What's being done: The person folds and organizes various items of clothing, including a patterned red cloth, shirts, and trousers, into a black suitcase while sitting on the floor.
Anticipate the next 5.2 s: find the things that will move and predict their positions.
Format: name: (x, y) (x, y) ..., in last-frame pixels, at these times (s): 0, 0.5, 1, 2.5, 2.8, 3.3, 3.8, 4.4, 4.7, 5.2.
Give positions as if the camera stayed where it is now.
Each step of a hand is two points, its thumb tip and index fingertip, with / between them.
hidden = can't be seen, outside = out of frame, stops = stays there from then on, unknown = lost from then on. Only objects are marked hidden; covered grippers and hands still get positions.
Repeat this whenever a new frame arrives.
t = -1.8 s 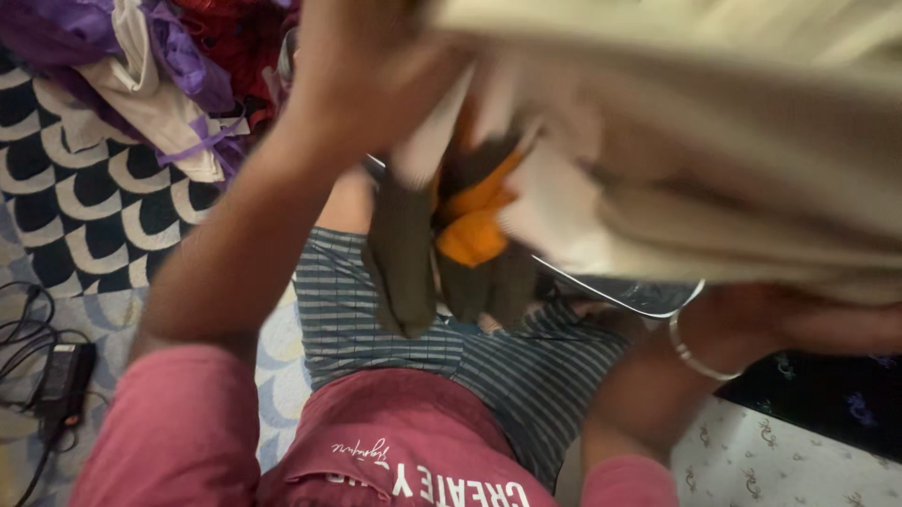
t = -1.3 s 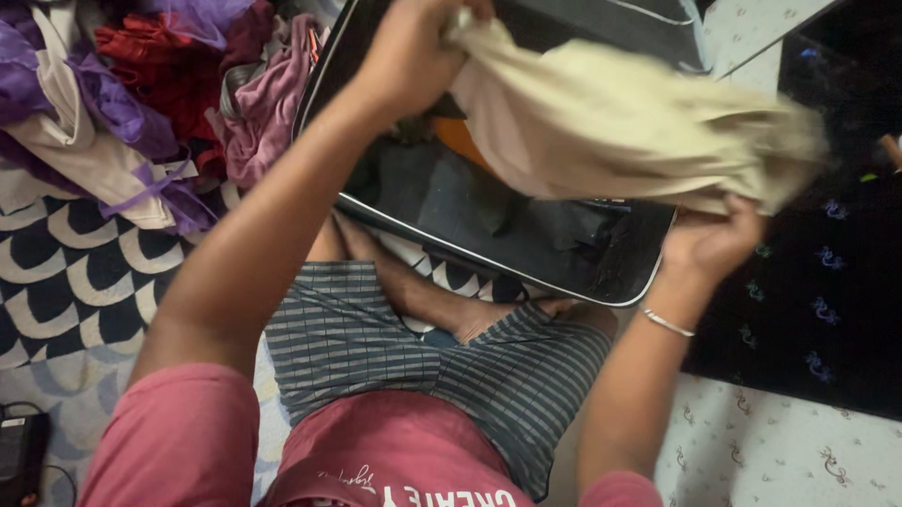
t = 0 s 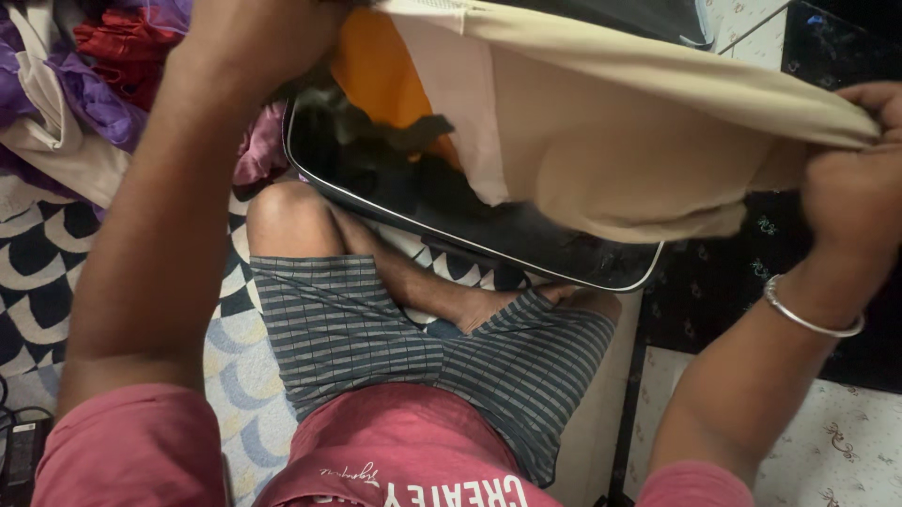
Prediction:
beige shirt with olive, orange and white panels: (564, 120) (528, 117) (584, 52) (487, 181) (498, 182) (488, 156) (486, 163) (483, 164) stops
right hand: (825, 143)/(821, 115) (740, 94)/(725, 76) (756, 149)/(765, 114) (547, 175)/(565, 163) (612, 152)/(620, 146) (634, 149)/(641, 144) (639, 167)/(631, 161) (644, 150)/(650, 143) (643, 153)/(647, 146) (646, 158)/(646, 150)

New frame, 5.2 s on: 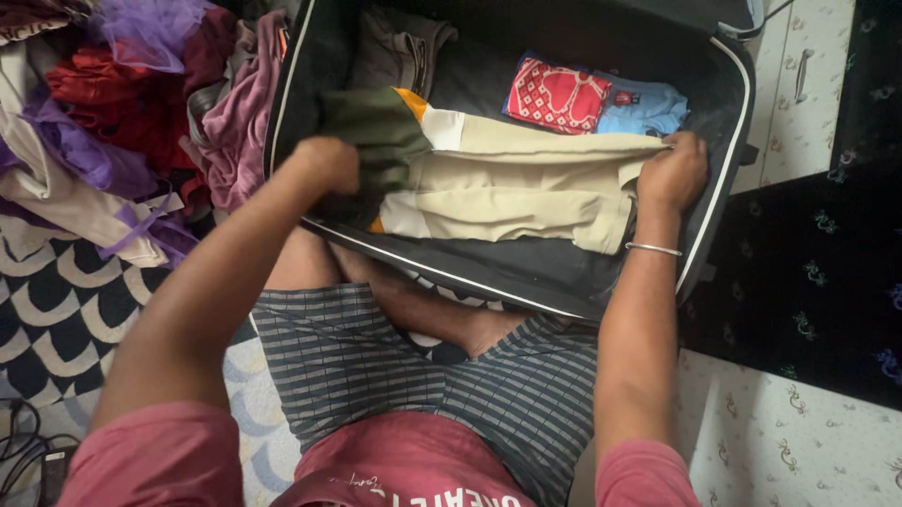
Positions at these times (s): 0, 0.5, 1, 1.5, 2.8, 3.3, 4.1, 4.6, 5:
left hand: (355, 172)/(339, 164) (367, 113)/(344, 89) (355, 80)/(340, 54) (415, 210)/(423, 181) (343, 169)/(335, 151) (393, 144)/(393, 125) (357, 164)/(354, 153) (339, 129)/(345, 113) (413, 112)/(415, 96)
right hand: (671, 148)/(671, 139) (625, 172)/(651, 154) (637, 154)/(648, 135) (546, 188)/(547, 164) (618, 242)/(625, 234) (627, 186)/(651, 164) (594, 177)/(601, 172) (619, 224)/(619, 215) (634, 205)/(631, 204)

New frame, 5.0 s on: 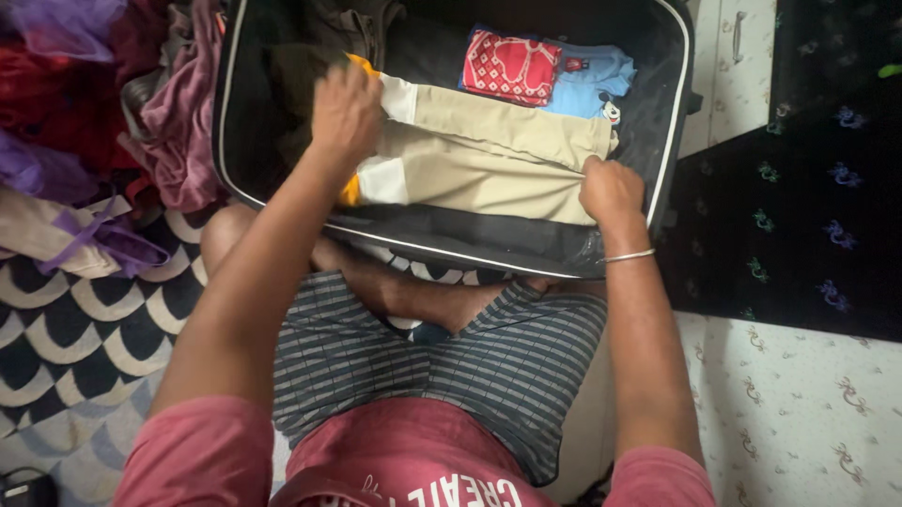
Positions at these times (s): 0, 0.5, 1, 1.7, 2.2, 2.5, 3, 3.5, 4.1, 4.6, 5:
beige shirt with olive, orange and white panels: (458, 148) (458, 149) (450, 146) (456, 148) (457, 143) (452, 148) (449, 148) (435, 148) (404, 145) (390, 135) (402, 141)
left hand: (369, 102)/(369, 84) (356, 175)/(347, 138) (293, 95)/(294, 91) (338, 130)/(306, 99) (310, 95)/(299, 91) (307, 92)/(292, 89) (344, 124)/(313, 82) (340, 115)/(315, 92) (339, 106)/(314, 88) (444, 170)/(434, 146) (450, 179)/(443, 171)
right hand: (596, 179)/(594, 178) (593, 181)/(592, 178) (592, 186)/(589, 177) (600, 186)/(599, 179) (599, 157)/(598, 152) (603, 147)/(604, 141) (583, 151)/(608, 135) (560, 131)/(582, 120) (502, 118)/(512, 118) (477, 128)/(471, 114) (471, 134)/(476, 118)

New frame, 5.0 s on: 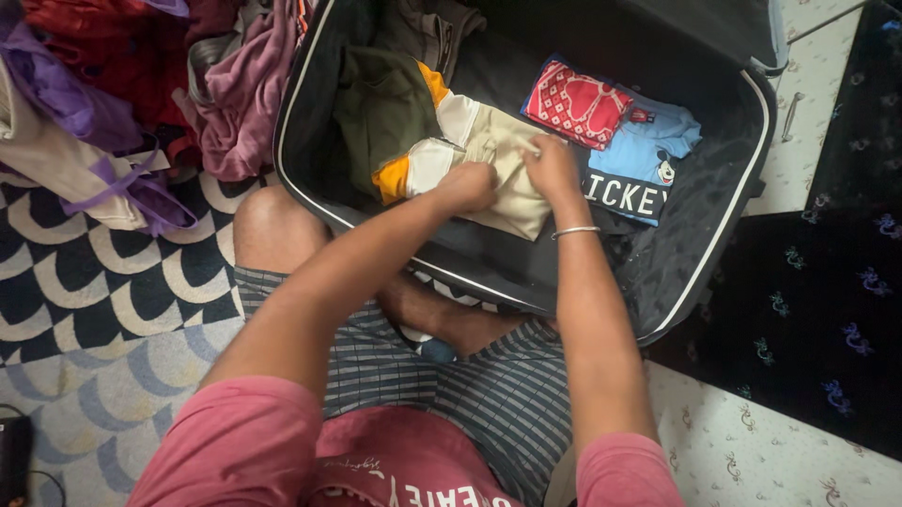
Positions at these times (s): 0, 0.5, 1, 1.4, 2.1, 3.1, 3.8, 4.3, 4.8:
beige shirt with olive, orange and white panels: (451, 144) (451, 139) (452, 148) (481, 169) (472, 173) (493, 175) (455, 155) (459, 155) (470, 181)
left hand: (492, 194)/(486, 183) (474, 182)/(461, 179) (428, 127)/(408, 127) (373, 89)/(363, 101) (377, 102)/(365, 112) (482, 161)/(472, 145) (449, 107)/(458, 117) (428, 110)/(436, 115) (455, 165)/(474, 155)
right hand: (522, 152)/(530, 137) (544, 137)/(550, 122) (524, 179)/(537, 182) (574, 193)/(578, 183) (484, 160)/(497, 152) (510, 183)/(517, 185) (488, 174)/(481, 148) (488, 164)/(497, 127) (479, 285)/(467, 244)

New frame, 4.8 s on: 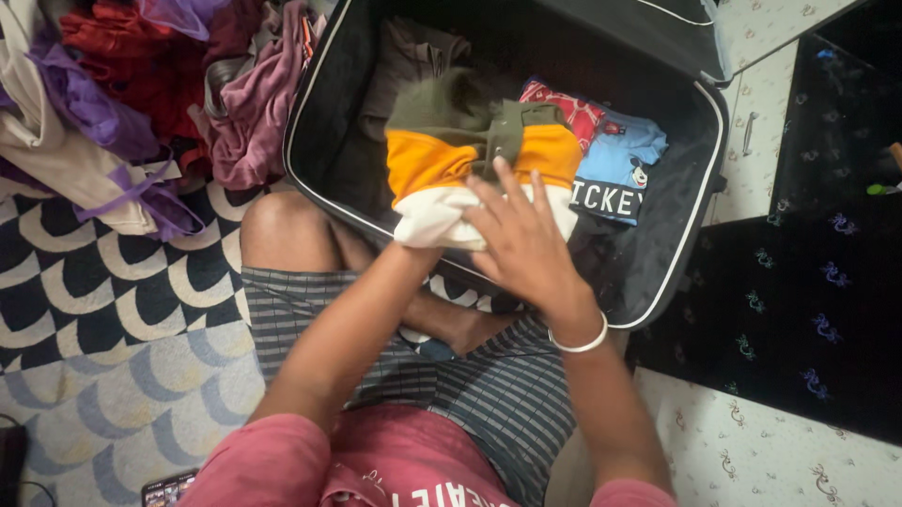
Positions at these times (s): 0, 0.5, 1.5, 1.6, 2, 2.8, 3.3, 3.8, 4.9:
beige shirt with olive, orange and white panels: (472, 158) (511, 211) (396, 165) (392, 176) (398, 180) (381, 168) stops
pink tank top with grey trim: (257, 99) (257, 99) (257, 99) (257, 99) (257, 99) (257, 99) (278, 88) (183, 102) (567, 277)
left hand: (458, 148)/(474, 146) (477, 190)/(503, 198) (372, 130)/(338, 89) (364, 141)/(325, 87) (392, 200)/(404, 138) (222, 98)/(207, 94) (256, 107)/(246, 107) outside (514, 215)/(500, 149)
right hand: (481, 252)/(470, 210) (564, 240)/(572, 209) (450, 194)/(463, 179) (442, 206)/(463, 184) (450, 209)/(463, 195) (446, 219)/(461, 205) (447, 220)/(461, 208) (445, 212)/(455, 200) (724, 331)/(741, 296)

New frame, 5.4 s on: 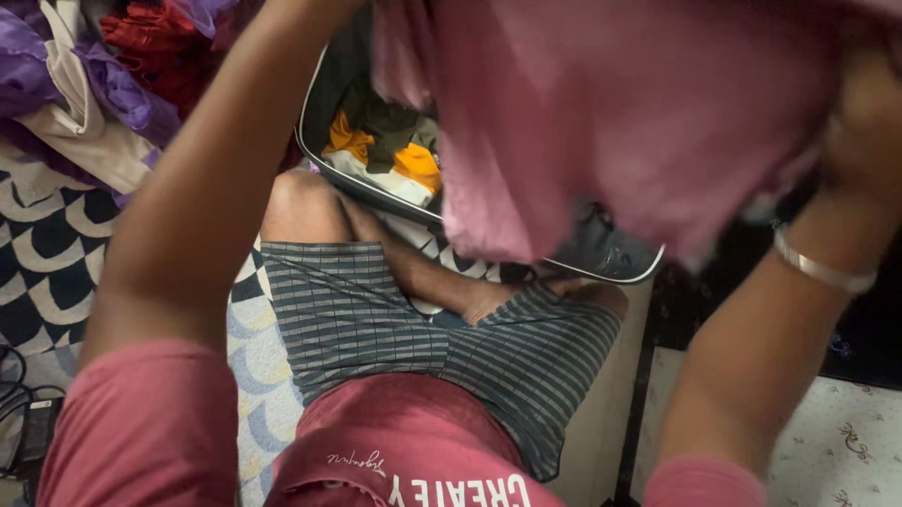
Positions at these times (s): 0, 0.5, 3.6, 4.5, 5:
pink tank top with grey trim: (620, 113) (589, 38) (545, 72) (502, 145) (499, 129)
right hand: (842, 61)/(848, 62) (772, 103)/(773, 97) (715, 177)/(723, 162) (598, 242)/(608, 225) (611, 186)/(624, 176)

